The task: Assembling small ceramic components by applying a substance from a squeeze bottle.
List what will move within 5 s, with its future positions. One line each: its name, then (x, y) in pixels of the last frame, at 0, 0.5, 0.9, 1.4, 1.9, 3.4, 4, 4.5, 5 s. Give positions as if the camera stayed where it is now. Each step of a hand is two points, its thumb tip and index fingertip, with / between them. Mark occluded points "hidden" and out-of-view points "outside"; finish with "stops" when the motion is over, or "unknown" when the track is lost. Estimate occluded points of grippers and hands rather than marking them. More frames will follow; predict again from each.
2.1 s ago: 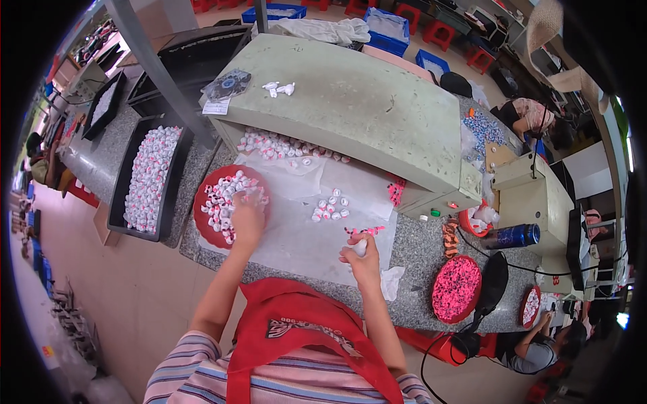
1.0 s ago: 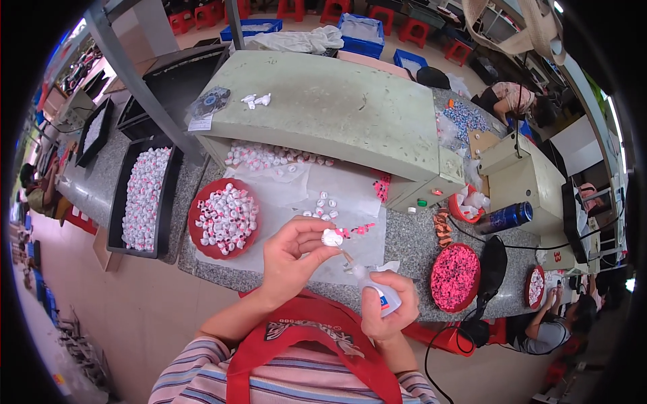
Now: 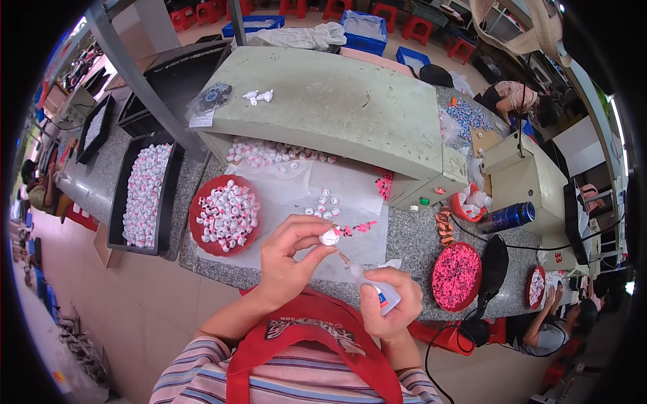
small glue squeeze bottle: (378, 292) (383, 294) (384, 296) (384, 293) (355, 238) (377, 259) (377, 267) (367, 258) (353, 250)
small white and pink figurine: (330, 236) (332, 241) (334, 242) (331, 238) (325, 227) (337, 245) (341, 251) (338, 241) (319, 248)
left hand: (328, 247)/(326, 227) (331, 256)/(328, 229) (332, 258)/(329, 230) (331, 253)/(326, 227) (324, 239)/(321, 218) (331, 255)/(336, 236) (334, 257)/(342, 240) (328, 243)/(330, 227) (317, 257)/(317, 241)
right hand: (364, 285)/(373, 272) (369, 286)/(379, 274) (369, 289)/(378, 278) (370, 287)/(379, 273) (350, 238)/(357, 233) (341, 260)/(349, 254) (345, 262)/(350, 247) (337, 252)/(345, 240) (325, 249)/(327, 244)

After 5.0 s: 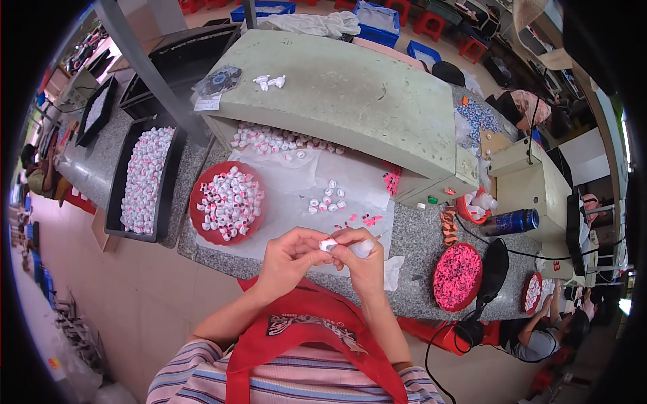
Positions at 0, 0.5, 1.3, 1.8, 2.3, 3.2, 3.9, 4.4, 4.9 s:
small glue squeeze bottle: (362, 248) (311, 233) (386, 255) (391, 299) (386, 298) (394, 302) (358, 225) (375, 254) (377, 267)
small white and pink figurine: hidden hidden (338, 224) (349, 240) (348, 241) (344, 242) (310, 226) (333, 228) (342, 243)
left hand: (325, 254)/(325, 238) (251, 218)/(249, 210) (334, 230)/(338, 211) (346, 252)/(347, 230) (345, 252)/(349, 229) (341, 257)/(342, 229) (310, 239)/(307, 215) (329, 239)/(333, 217) (334, 253)/(343, 233)
right hand: (333, 245)/(336, 241) (292, 232)/(297, 233) (377, 258)/(388, 242) (377, 290)/(389, 282) (371, 290)/(384, 281) (382, 291)/(393, 284) (351, 227)/(359, 222) (349, 249)/(353, 246) (351, 257)/(356, 253)

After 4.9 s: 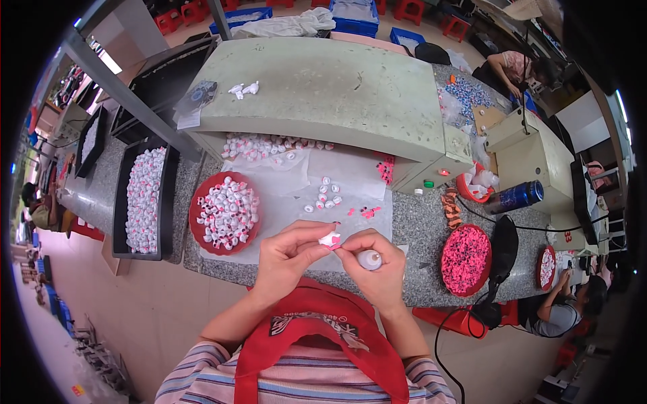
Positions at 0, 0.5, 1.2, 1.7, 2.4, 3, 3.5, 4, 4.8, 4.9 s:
small glue squeeze bottle: (369, 260) (368, 262) (366, 257) (370, 251) (339, 238) (355, 233) (378, 239) (379, 289) stops
small white and pink figurine: (330, 239) (334, 242) (328, 246) (333, 237) (308, 235) hidden hidden hidden hidden hidden
small white and pink figurine: hidden hidden hidden hidden hidden hidden (329, 217) (331, 232) stops
left hand: (323, 250)/(330, 230) (325, 253)/(331, 237) (323, 255)/(328, 235) (327, 248)/(329, 227) (305, 242)/(305, 230) (320, 199)/(317, 193) (321, 212)/(328, 204) (330, 243)/(326, 221) stops
right hand: (341, 252)/(346, 248) (339, 254)/(346, 251) (335, 254)/(339, 245) (340, 246)/(343, 235) (313, 237)/(314, 233) (338, 230)/(345, 223) (369, 243)/(378, 225) (366, 283)/(372, 269) stops

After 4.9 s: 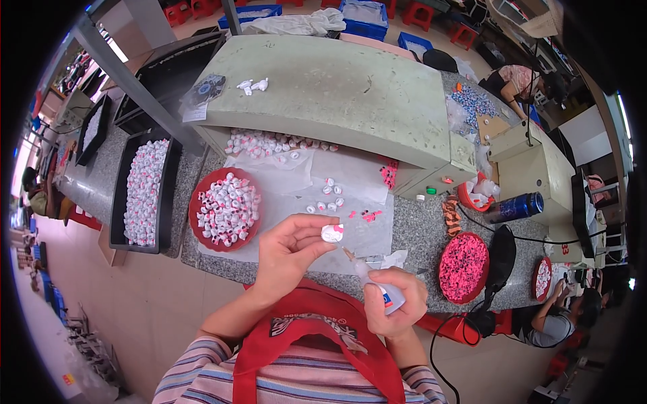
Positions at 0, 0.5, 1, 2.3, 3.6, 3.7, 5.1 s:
small glue squeeze bottle: (384, 292) (386, 297) (384, 294) (373, 252) (367, 255) (367, 255) (368, 236)
small white and pink figurine: (332, 233) (333, 238) (332, 237) (329, 239) (332, 247) (332, 250) hidden
left hand: (329, 246)/(327, 221) (331, 251)/(329, 226) (330, 250)/(329, 224) (325, 250)/(326, 229) (324, 255)/(325, 233) (323, 260)/(325, 239) (320, 210)/(325, 196)
right hand: (369, 282)/(378, 273) (371, 285)/(380, 276) (370, 288)/(377, 276) (339, 250)/(344, 244) (333, 254)/(338, 242) (333, 256)/(338, 245) (359, 243)/(371, 227)

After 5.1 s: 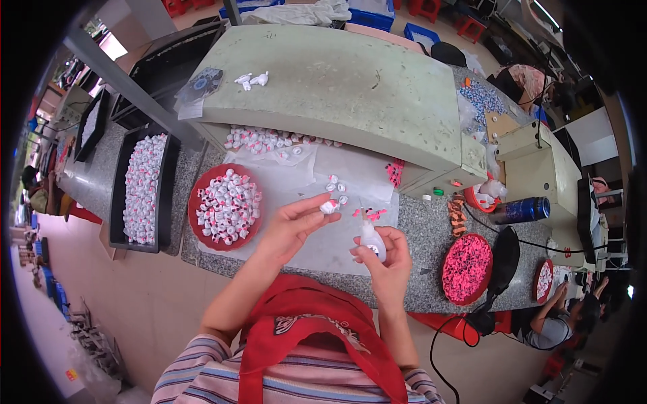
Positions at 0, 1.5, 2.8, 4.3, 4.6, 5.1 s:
small glue squeeze bottle: (372, 243) (381, 300) (371, 216) (368, 268) (367, 263) (334, 238)
small white and pink figurine: (330, 206) (332, 240) (316, 221) (336, 247) (327, 253) (213, 202)
tiny pink and black piece: hidden hidden (349, 208) (338, 250) hidden hidden
left hand: (322, 215)/(327, 199) (326, 254)/(328, 225) (315, 235)/(315, 210) (327, 253)/(330, 230) (321, 263)/(324, 243) (236, 206)/(231, 192)
right hand: (362, 250)/(375, 233) (366, 288)/(378, 281) (354, 213)/(357, 213) (339, 256)/(344, 245) (336, 261)/(335, 251) (315, 233)/(317, 231)

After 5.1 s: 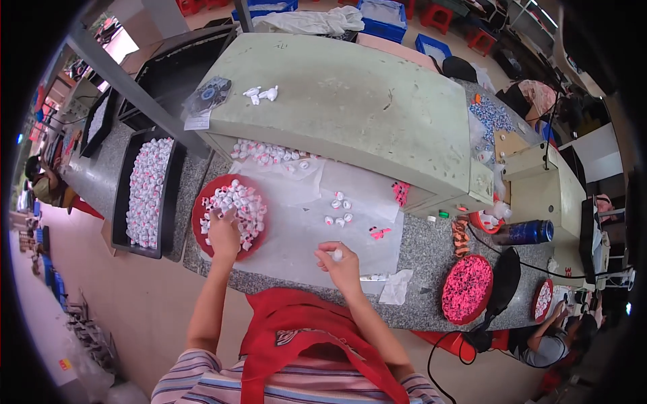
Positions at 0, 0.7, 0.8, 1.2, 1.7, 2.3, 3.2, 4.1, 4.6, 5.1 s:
small glue squeeze bottle: (337, 257) (355, 249) (357, 248) (366, 245) (380, 269) (408, 314) (391, 356) (381, 356) (387, 358) (389, 352)
small white and pink figurine: hidden hidden hidden hidden (331, 230) (348, 269) (348, 288) (340, 288) (342, 291) (340, 286)
handful of pink and black pieces: (399, 193) (390, 209) (389, 212) (385, 220) (384, 228) stops
left hand: (240, 219)/(236, 204) (317, 181)/(316, 166) (308, 194)/(308, 180) (327, 217)/(335, 205) (330, 231)/(328, 220) (336, 269)/(356, 252) (339, 301)/(344, 272) (334, 298)/(339, 279) (335, 304)/(339, 278) (334, 299)/(336, 273)
right hand: (318, 251)/(321, 249) (385, 180)/(391, 166) (377, 195)/(383, 179) (365, 246)/(372, 230) (370, 267)/(382, 259) (402, 315)/(418, 290) (379, 348)/(392, 337) (367, 345)/(379, 339) (373, 346)/(387, 341) (377, 341)/(387, 335)

